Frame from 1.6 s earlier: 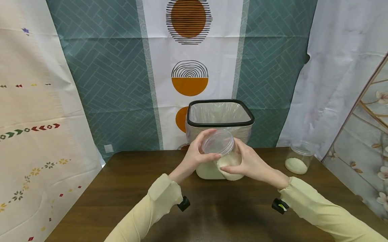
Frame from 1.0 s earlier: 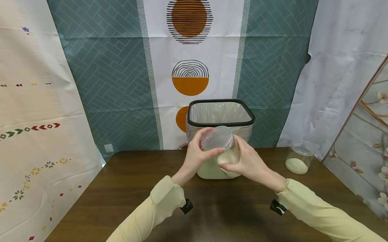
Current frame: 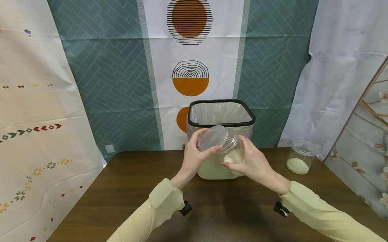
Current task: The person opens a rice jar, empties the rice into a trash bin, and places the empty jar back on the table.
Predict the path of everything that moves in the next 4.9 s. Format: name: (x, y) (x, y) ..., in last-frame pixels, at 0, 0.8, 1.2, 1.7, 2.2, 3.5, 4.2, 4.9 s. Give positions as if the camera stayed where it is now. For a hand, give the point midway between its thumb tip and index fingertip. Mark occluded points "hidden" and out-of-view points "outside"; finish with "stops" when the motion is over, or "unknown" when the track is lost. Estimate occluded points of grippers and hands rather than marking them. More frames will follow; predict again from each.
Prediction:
clear plastic rice jar: (231, 152) (243, 154) (246, 153) (251, 146) (255, 143) (260, 137) stops
round clear plastic lid: (212, 138) (206, 150) (210, 162) (212, 178) (212, 185) (211, 193) (210, 195) (209, 196)
left hand: (212, 138) (205, 150) (210, 162) (213, 174) (213, 182) (211, 196) (209, 197) (207, 198)
right hand: (228, 152) (241, 152) (245, 149) (250, 145) (253, 142) (258, 135) stops

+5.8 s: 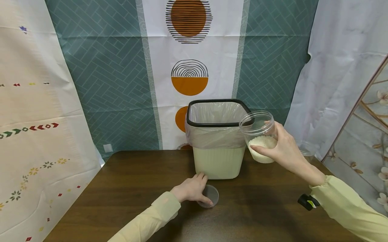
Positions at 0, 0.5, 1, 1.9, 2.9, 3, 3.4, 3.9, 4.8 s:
clear plastic rice jar: (260, 136) (261, 136) (261, 135) (263, 132) (267, 126) (267, 126) (266, 123) (265, 121) (266, 112)
left hand: (208, 192) (211, 181) (206, 172) (188, 151) (179, 121) (181, 118) (184, 108) (190, 106) (189, 108)
right hand: (258, 134) (259, 133) (260, 133) (261, 130) (265, 124) (266, 123) (264, 120) (264, 119) (265, 111)

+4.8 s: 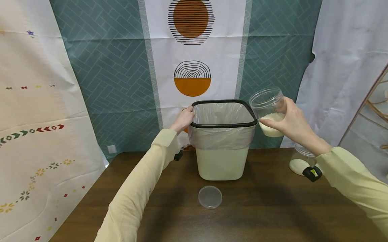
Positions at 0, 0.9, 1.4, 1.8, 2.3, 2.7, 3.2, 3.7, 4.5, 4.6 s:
clear plastic rice jar: (269, 112) (261, 101) (252, 98) (247, 99) (245, 100) (241, 98) (236, 96) (237, 100) (236, 103) (236, 103)
right hand: (268, 111) (259, 99) (250, 98) (244, 99) (242, 99) (238, 98) (232, 94) (229, 99) (227, 104) (229, 104)

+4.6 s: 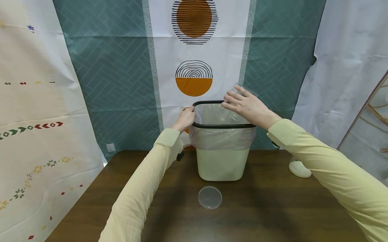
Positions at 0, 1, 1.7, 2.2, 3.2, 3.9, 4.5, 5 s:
clear plastic rice jar: (238, 104) (238, 98) (236, 102) (237, 95) (245, 96) (254, 106) (261, 123) (255, 145)
right hand: (232, 104) (233, 97) (235, 100) (237, 97) (243, 96) (251, 107) (258, 120) (252, 145)

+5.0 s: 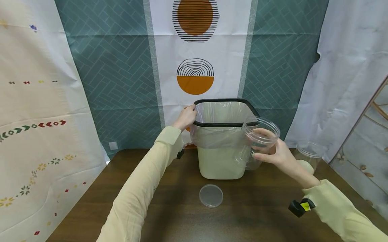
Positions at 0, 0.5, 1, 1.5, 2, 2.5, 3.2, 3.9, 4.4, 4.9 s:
clear plastic rice jar: (256, 143) (248, 163) (245, 171) (239, 179) (238, 184) stops
right hand: (252, 144) (245, 164) (243, 171) (238, 179) (237, 182) (236, 183) (243, 185) (265, 166) (285, 150) (306, 145)

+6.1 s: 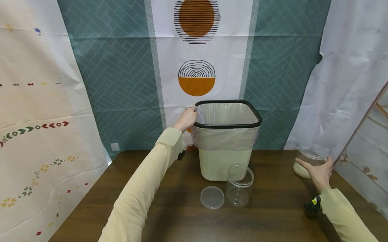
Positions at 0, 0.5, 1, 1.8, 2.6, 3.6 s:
lidded clear plastic rice jar: (309, 161) (309, 161) (310, 162) (308, 160) (300, 153) (289, 140)
right hand: (314, 158) (312, 159) (311, 160) (309, 157) (302, 150) (289, 140)

